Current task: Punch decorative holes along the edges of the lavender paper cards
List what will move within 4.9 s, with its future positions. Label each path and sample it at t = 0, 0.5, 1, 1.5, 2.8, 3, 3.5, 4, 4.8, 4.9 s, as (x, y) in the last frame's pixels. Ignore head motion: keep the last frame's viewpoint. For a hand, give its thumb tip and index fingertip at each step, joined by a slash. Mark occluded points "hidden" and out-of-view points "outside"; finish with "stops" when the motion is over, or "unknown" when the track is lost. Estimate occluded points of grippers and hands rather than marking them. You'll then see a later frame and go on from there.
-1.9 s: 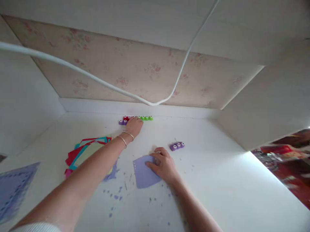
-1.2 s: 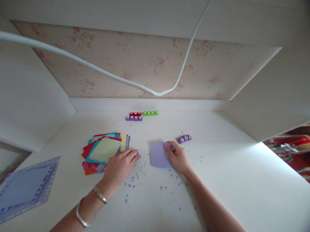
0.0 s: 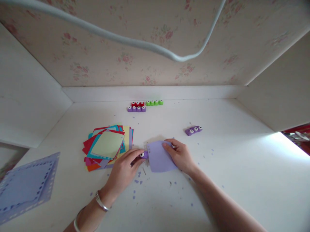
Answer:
lavender paper card: (161, 157) (161, 157) (161, 158) (158, 160) (155, 162) (155, 162) (155, 162) stops
purple craft punch: (143, 155) (144, 156) (144, 156) (147, 156) (149, 157) stops
left hand: (143, 159)/(145, 152) (143, 159)/(146, 153) (144, 159)/(147, 153) (145, 161)/(148, 154) (145, 162)/(149, 156) (145, 162)/(149, 156) (144, 160)/(146, 153) (150, 157)/(150, 156) (155, 157)/(149, 159) (154, 157)/(149, 159)

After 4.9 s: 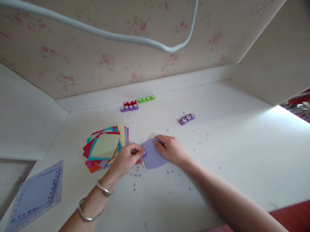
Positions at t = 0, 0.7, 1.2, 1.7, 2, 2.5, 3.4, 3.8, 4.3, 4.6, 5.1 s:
purple craft punch: (144, 153) (132, 157) (133, 158) (158, 142) (204, 112) (198, 115) hidden hidden hidden (199, 119) (199, 119)
left hand: (148, 151)/(144, 154) (132, 160)/(132, 153) (134, 164)/(130, 153) (147, 160)/(148, 149) (150, 163)/(155, 161) (151, 166)/(157, 164) (150, 165)/(157, 165) (150, 166)/(157, 166) (150, 166)/(157, 166) (148, 167)/(157, 164) (150, 165)/(160, 165)
right hand: (157, 141)/(153, 142) (157, 142)/(154, 141) (156, 147)/(152, 136) (160, 145)/(156, 136) (202, 112)/(206, 109) (199, 117)/(197, 112) (186, 114)/(183, 117) (188, 118)/(183, 120) (182, 107)/(180, 114) (163, 141)/(163, 136) (163, 146)/(162, 138)

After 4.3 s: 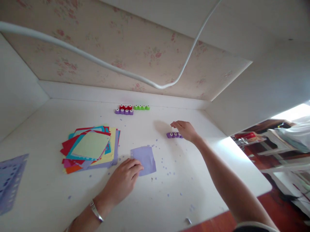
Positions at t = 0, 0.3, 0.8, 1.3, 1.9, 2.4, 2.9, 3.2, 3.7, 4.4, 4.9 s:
lavender paper card: (144, 160) (143, 156) (146, 156) (147, 148) (150, 145) (148, 147) (145, 153) (145, 153) (144, 155) (142, 157) (140, 158)
purple craft punch: (131, 112) (131, 112) (131, 112) (134, 116) (137, 121) (130, 157) (128, 157) (129, 157) (130, 157) stops
left hand: (139, 170)/(145, 171) (137, 171)/(146, 169) (140, 170)/(148, 170) (131, 115)/(137, 111) (138, 121)/(138, 122) (130, 159)/(132, 154) (128, 161)/(130, 153) (129, 161)/(131, 153) (129, 161)/(133, 153) stops
right hand: (174, 123)/(171, 128) (154, 149)/(153, 145) (153, 153)/(152, 146) (155, 147)/(154, 145) (158, 143)/(155, 143) (155, 146)/(153, 147) (152, 149)/(150, 151) (152, 149)/(150, 152) (151, 151)/(149, 152) (150, 153)/(148, 155) (150, 154)/(148, 152)

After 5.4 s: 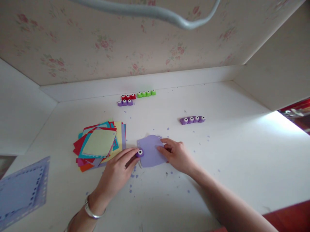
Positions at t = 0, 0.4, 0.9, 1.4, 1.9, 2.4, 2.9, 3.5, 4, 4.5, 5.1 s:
purple craft punch: (139, 153) (139, 153) (139, 153) (139, 153) (139, 152) (140, 152) (141, 152) (141, 153) (128, 157) (135, 157) (187, 123)
right hand: (160, 147)/(158, 145) (160, 147)/(158, 145) (159, 146)/(158, 146) (159, 145)/(158, 146) (159, 146)/(158, 145) (159, 145)/(158, 148) (159, 145)/(158, 147) (159, 146)/(158, 145) (161, 145)/(158, 143) (163, 147)/(160, 136) (186, 128)/(187, 120)

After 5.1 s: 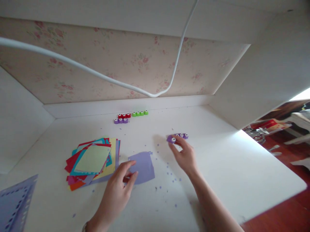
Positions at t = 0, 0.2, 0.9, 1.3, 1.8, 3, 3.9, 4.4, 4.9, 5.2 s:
lavender paper card: (142, 168) (142, 168) (142, 168) (140, 168) (143, 165) (148, 162) (148, 163) (148, 164) (148, 165) (147, 167)
purple craft punch: (172, 140) (195, 133) (189, 135) stops
purple craft punch: (125, 121) (125, 121) (125, 121) (125, 121) hidden (130, 168) (132, 168) (133, 168) (135, 169) (135, 170)
left hand: (135, 173)/(135, 164) (127, 174)/(127, 165) (126, 167)/(127, 160) (124, 128)/(126, 124) (125, 122)/(130, 121) (129, 172)/(132, 164) (131, 173)/(131, 164) (132, 173)/(133, 164) (133, 173)/(135, 166) (134, 174)/(136, 167)
right hand: (171, 144)/(172, 137) (192, 135)/(196, 131) (193, 136)/(193, 130) (148, 159)/(148, 149) (151, 157)/(149, 157) (153, 155)/(157, 160) (153, 155)/(159, 161) (153, 155)/(158, 162) (153, 156)/(156, 163) (152, 158)/(157, 165)

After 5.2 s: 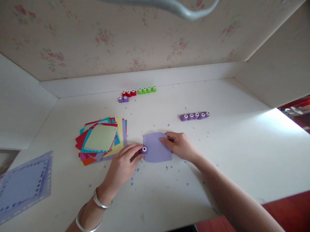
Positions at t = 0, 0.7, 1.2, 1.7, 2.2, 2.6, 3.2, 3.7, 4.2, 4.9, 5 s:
purple craft punch: (144, 150) (145, 150) (145, 150) (144, 150) (145, 149) (146, 149) (146, 149) (145, 150) (133, 151) (144, 157) (145, 157)
left hand: (143, 154)/(145, 148) (143, 155)/(145, 148) (143, 155)/(145, 147) (143, 155)/(145, 148) (143, 155)/(145, 148) (145, 150)/(147, 147) (149, 149)/(147, 150) (148, 149)/(147, 150) (133, 151)/(135, 147) (142, 161)/(141, 146) (145, 161)/(144, 146)
right hand: (163, 139)/(168, 146) (163, 139)/(169, 145) (163, 138)/(168, 145) (163, 139)/(168, 145) (163, 138)/(169, 145) (163, 138)/(169, 145) (163, 138)/(168, 145) (163, 139)/(167, 145) (163, 139)/(167, 145) (151, 166)/(141, 154) (151, 164)/(140, 158)

